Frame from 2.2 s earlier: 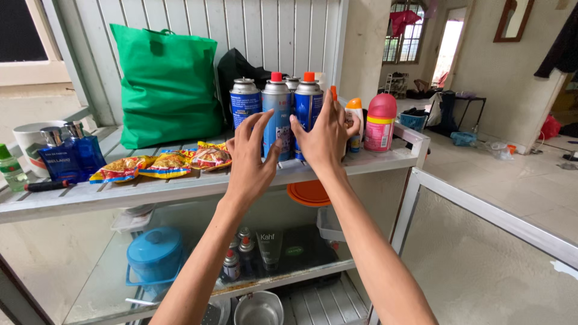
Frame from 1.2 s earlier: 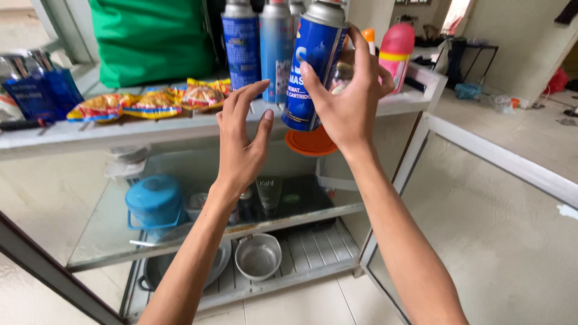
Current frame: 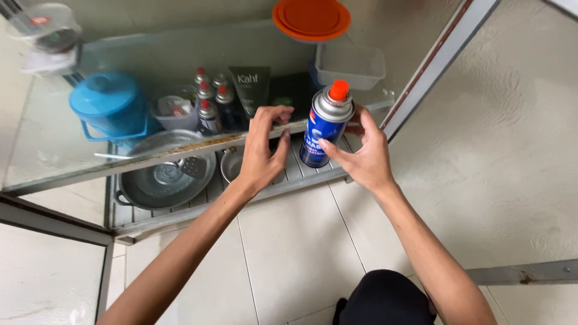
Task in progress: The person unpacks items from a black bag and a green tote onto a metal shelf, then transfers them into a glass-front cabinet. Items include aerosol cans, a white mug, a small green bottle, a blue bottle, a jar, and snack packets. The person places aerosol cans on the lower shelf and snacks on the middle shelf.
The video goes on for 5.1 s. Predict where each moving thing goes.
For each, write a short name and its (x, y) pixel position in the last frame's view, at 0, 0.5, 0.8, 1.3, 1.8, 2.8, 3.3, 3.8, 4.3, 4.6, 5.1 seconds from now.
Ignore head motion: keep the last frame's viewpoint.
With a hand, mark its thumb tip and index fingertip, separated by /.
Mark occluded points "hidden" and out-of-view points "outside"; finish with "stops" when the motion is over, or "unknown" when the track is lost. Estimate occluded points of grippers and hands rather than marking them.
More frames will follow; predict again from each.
dark blue gas can with orange cap: (325, 128) (315, 176) (303, 170) (281, 166) stops
left hand: (286, 135)/(289, 110) (285, 187)/(288, 166) (271, 191)/(271, 164) (263, 196)/(261, 171) (265, 200)/(263, 174) (276, 193)/(284, 177) (278, 164)/(283, 148) (235, 5)/outside outside outside outside
right hand: (321, 144)/(339, 103) (312, 185)/(324, 156) (300, 178)/(314, 154) (279, 174)/(291, 154) (276, 178)/(287, 156) (297, 182)/(306, 155) (314, 155)/(316, 132) outside outside outside outside

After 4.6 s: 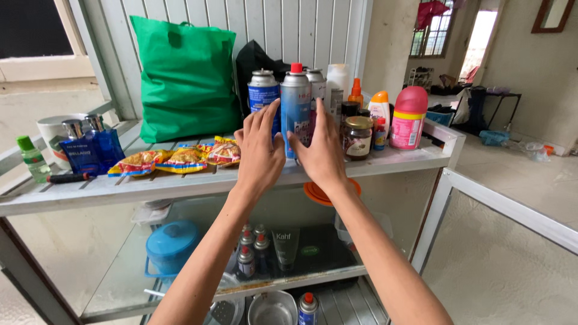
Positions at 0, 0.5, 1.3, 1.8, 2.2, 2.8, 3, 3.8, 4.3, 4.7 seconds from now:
light blue gas can with red cap: (295, 110) (295, 116) (304, 109) (335, 168) (362, 249) outside outside (326, 308) (323, 313) (323, 313)
left hand: (278, 139)/(274, 101) (270, 141)/(272, 107) (278, 140)/(279, 110) (307, 194)/(307, 160) (335, 265)/(339, 233) outside/(317, 309) outside/(310, 315) outside/(300, 304) outside/(300, 307) outside/(301, 307)
right hand: (289, 135)/(323, 98) (284, 142)/(320, 104) (288, 135)/(320, 97) (317, 199)/(354, 149) (345, 268)/(375, 231) outside/(351, 313) outside/(348, 319) (322, 323)/(337, 297) outside/(332, 302) outside/(332, 304)

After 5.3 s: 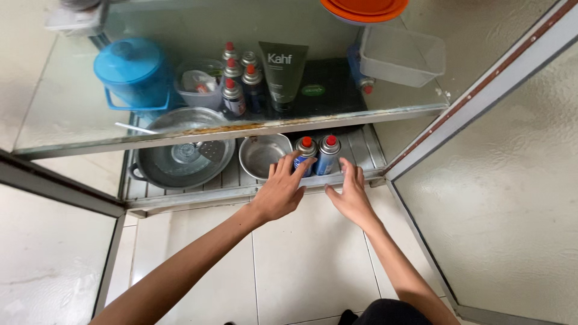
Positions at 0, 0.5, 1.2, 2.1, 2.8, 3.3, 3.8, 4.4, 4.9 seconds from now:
left hand: (300, 191)/(311, 159) (277, 176)/(283, 152) (255, 162)/(263, 146) (282, 65)/outside outside outside outside outside unknown
right hand: (326, 187)/(342, 157) (310, 183)/(309, 162) (291, 167)/(283, 145) (343, 73)/(351, 23) outside outside outside outside unknown

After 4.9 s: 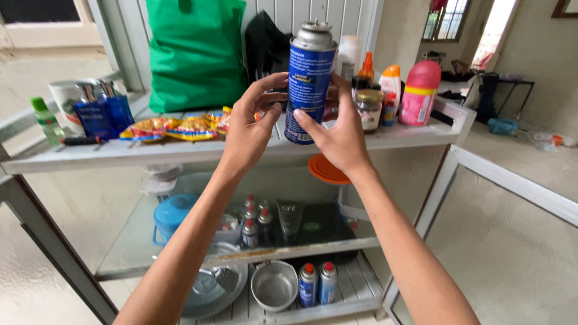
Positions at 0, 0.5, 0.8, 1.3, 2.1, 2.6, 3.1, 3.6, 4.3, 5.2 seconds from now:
dark blue gas can without cap: (308, 85) (329, 166) (337, 210) (340, 263) (351, 298) (352, 289) (351, 280) (347, 279) (346, 275) (342, 275)
left hand: (278, 110)/(285, 77) (305, 190)/(307, 157) (315, 231)/(318, 201) (315, 274)/(323, 250) (324, 307)/(333, 284) (325, 311)/(334, 288) (324, 316)/(330, 290) (325, 312)/(331, 287) (323, 311)/(330, 286) (310, 305)/(318, 286)
right hand: (297, 114)/(324, 71) (321, 202)/(343, 158) (331, 246)/(348, 205) (333, 287)/(349, 251) (347, 315)/(362, 275) (348, 301)/(358, 280) (345, 289)/(357, 273) (341, 288)/(353, 272) (340, 283)/(353, 267) (344, 293)/(365, 267)

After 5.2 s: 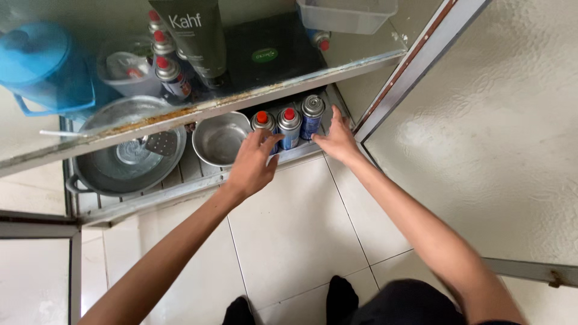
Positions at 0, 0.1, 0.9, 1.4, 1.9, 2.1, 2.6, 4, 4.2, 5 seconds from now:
dark blue gas can with orange cap: (264, 129) (264, 129) hidden hidden hidden hidden hidden (272, 147) hidden hidden
left hand: (275, 158)/(282, 135) (281, 154)/(287, 131) (285, 140)/(287, 113) (289, 136)/(283, 106) (289, 137)/(282, 107) (287, 140)/(282, 108) (289, 143)/(284, 108) (281, 140)/(287, 106) (288, 142)/(283, 112) (290, 137)/(289, 107)
right hand: (314, 138)/(337, 104) (313, 138)/(336, 99) (305, 135)/(309, 99) (305, 134)/(305, 102) (311, 126)/(304, 95) (315, 125)/(302, 95) (316, 129)/(306, 110) (322, 127)/(309, 106) (320, 128)/(307, 106) (316, 126)/(309, 101)

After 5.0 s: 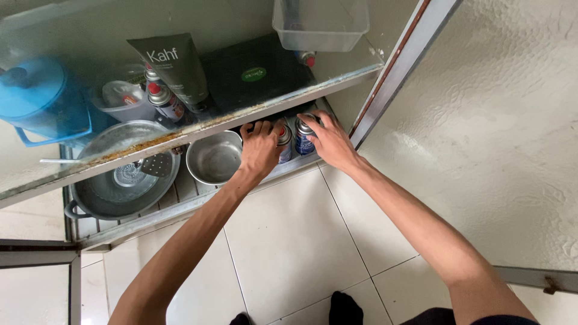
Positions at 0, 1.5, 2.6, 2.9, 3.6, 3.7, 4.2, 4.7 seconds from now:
dark blue gas can without cap: (305, 135) (304, 135) hidden hidden hidden hidden (291, 146) (291, 146)
left hand: (284, 150)/(281, 120) (280, 147)/(281, 117) (262, 149)/(256, 128) (264, 154)/(253, 130) (265, 156)/(250, 124) (263, 155)/(249, 124) (247, 171)/(241, 157) (192, 181)/(185, 165)
right hand: (309, 139)/(300, 114) (319, 135)/(298, 118) (280, 143)/(277, 121) (281, 140)/(278, 122) (281, 143)/(277, 121) (281, 144)/(276, 123) (267, 168)/(260, 163) (231, 175)/(219, 164)

